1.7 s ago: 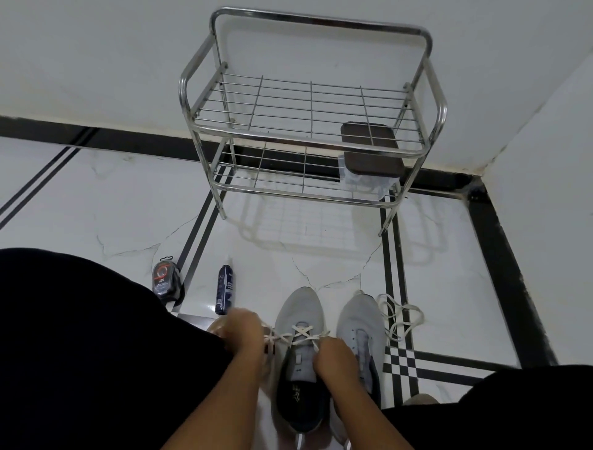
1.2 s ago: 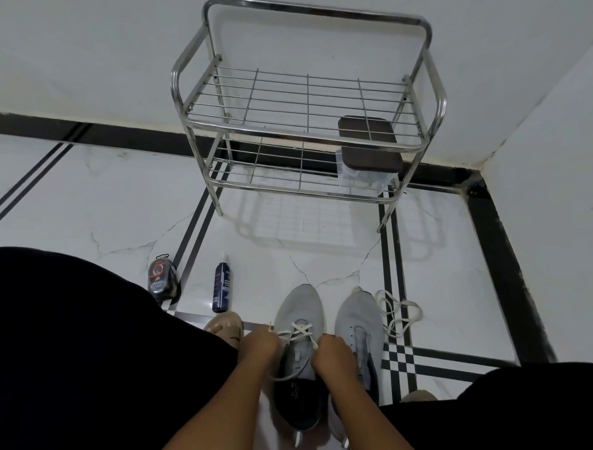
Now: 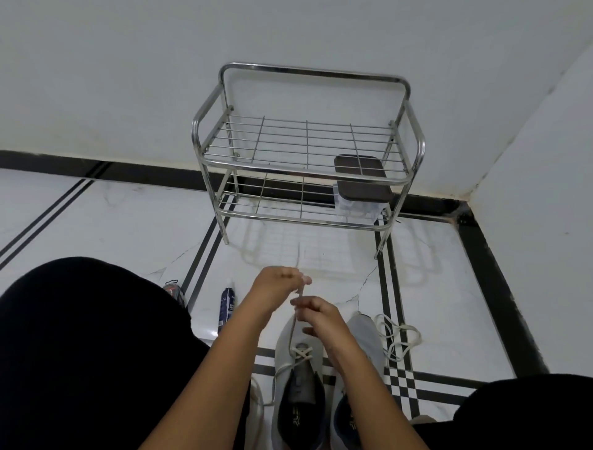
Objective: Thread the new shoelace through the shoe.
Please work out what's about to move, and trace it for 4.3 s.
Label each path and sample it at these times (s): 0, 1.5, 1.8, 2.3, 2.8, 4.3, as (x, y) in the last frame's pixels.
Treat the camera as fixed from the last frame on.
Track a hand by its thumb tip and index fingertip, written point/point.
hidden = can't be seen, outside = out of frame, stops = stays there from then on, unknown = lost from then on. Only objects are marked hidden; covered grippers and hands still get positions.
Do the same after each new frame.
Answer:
white shoelace: (295, 334) (297, 346) (296, 347) (299, 353) (300, 355) (304, 357)
left hand: (304, 280)/(310, 281) (312, 316)/(313, 324) (316, 323)/(314, 326) (301, 359)/(296, 367) (306, 360)/(302, 369) (289, 368)/(271, 362)
right hand: (299, 311)/(290, 304) (332, 320)/(325, 315) (322, 321)/(321, 323) (313, 367)/(308, 366) (319, 369)/(309, 365) (363, 349)/(370, 354)

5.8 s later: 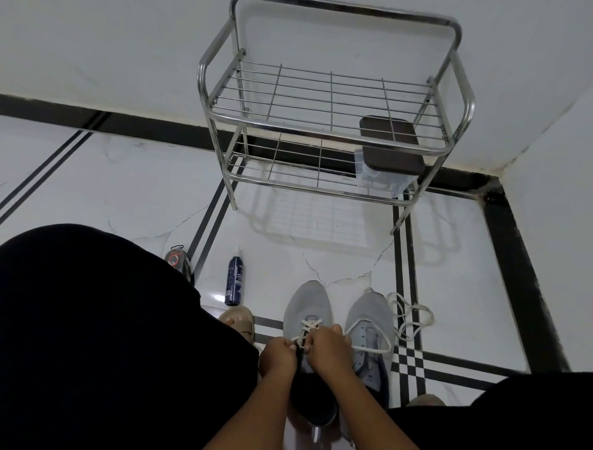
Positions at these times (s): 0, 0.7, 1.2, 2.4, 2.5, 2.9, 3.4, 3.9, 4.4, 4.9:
white shoelace: (313, 328) (316, 333) (311, 322) (310, 322) (310, 321) (313, 319) (308, 310) (314, 318) (315, 319) (310, 320)
left hand: (290, 344)/(293, 349) (292, 337)/(291, 342) (281, 281)/(281, 293) (296, 322)/(287, 310) (296, 322)/(294, 315) (307, 258)/(328, 287) (265, 266)/(279, 275) (299, 288)/(309, 288) (324, 299)/(322, 306) (305, 322)/(307, 326)
right hand: (315, 343)/(307, 343) (331, 354)/(337, 351) (325, 337)/(331, 340) (329, 338)/(329, 348) (329, 338)/(329, 349) (324, 302)/(320, 301) (359, 312)/(360, 320) (325, 306)/(326, 306) (341, 306)/(339, 301) (326, 345)/(318, 339)

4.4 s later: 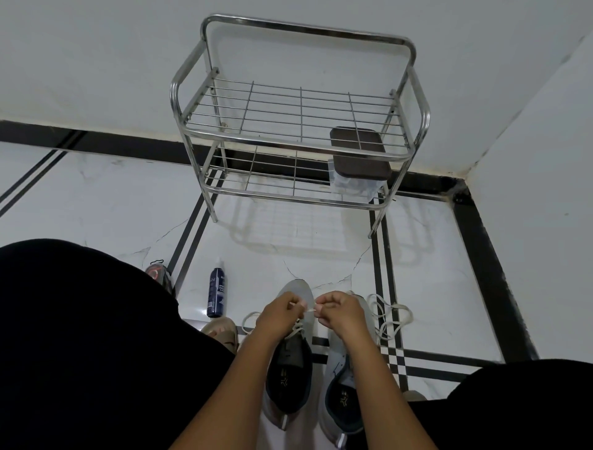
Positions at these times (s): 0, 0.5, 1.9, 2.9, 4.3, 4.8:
left hand: (304, 303)/(302, 310) (287, 327)/(289, 332) (298, 336)/(298, 341) (282, 339)/(267, 333) (271, 334)/(272, 339) (275, 347)/(276, 345)
right hand: (320, 309)/(318, 304) (308, 349)/(301, 344) (310, 348)/(303, 342) (325, 317)/(322, 315) (316, 337)/(315, 343) (306, 321)/(299, 321)

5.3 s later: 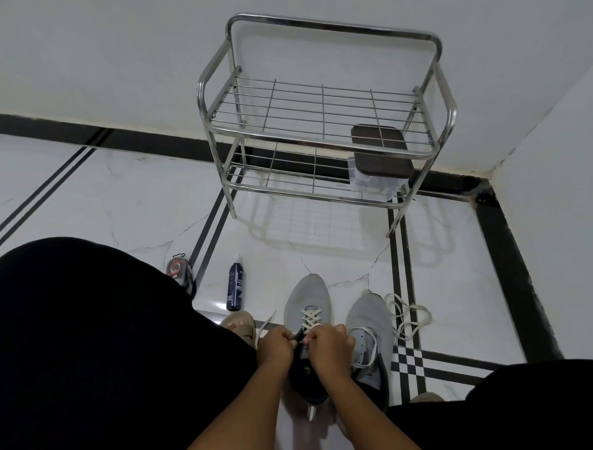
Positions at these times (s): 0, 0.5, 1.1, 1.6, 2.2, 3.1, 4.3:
left hand: (293, 345)/(294, 344) (287, 336)/(294, 336) (286, 331)/(292, 335) (241, 250)/(251, 256) (267, 318)/(280, 323) (320, 282)/(325, 283) (316, 294)/(327, 291)
right hand: (312, 333)/(305, 336) (310, 333)/(302, 333) (330, 343)/(324, 341) (340, 338)/(337, 338) (333, 340)/(331, 341) (325, 306)/(316, 303) (327, 309)/(329, 309)

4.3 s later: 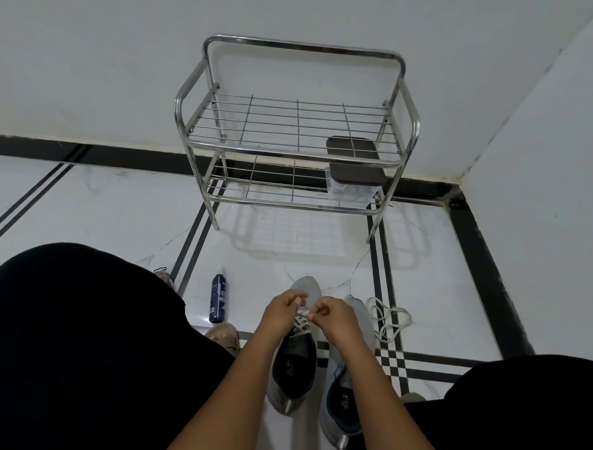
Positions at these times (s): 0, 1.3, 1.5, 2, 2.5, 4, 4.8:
left hand: (297, 301)/(308, 297) (303, 336)/(302, 341) (302, 334)/(301, 340) (301, 330)/(300, 337) (270, 351)/(255, 333) (272, 325)/(271, 336) (305, 258)/(289, 270)
right hand: (308, 315)/(309, 315) (319, 348)/(305, 342) (318, 347)/(306, 340) (316, 345)/(309, 338) (337, 335)/(332, 336) (319, 318)/(325, 323) (335, 241)/(331, 239)

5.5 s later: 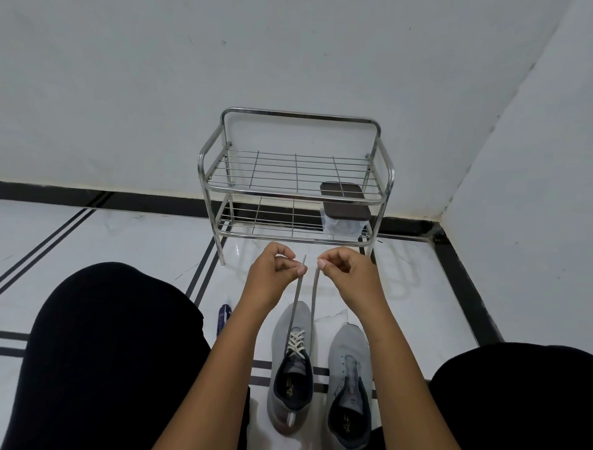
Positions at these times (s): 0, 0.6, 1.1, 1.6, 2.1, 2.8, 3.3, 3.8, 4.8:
white shoelace: (297, 332) (297, 333) (295, 338) (296, 343) (296, 344) (294, 337) (298, 329) stops
left hand: (304, 268)/(294, 259) (309, 267)/(294, 254) (280, 327)/(284, 336) (282, 363)/(274, 367) (285, 360)/(274, 353) (272, 322)/(280, 312) (307, 263)/(307, 259) (316, 268)/(301, 251) (316, 274)/(317, 273)
right hand: (320, 261)/(318, 262) (315, 262)/(313, 263) (329, 317)/(328, 321) (307, 365)/(307, 366) (308, 365)/(307, 368) (319, 333)/(315, 333) (324, 258)/(318, 254) (319, 264)/(313, 255) (323, 256)/(319, 248)

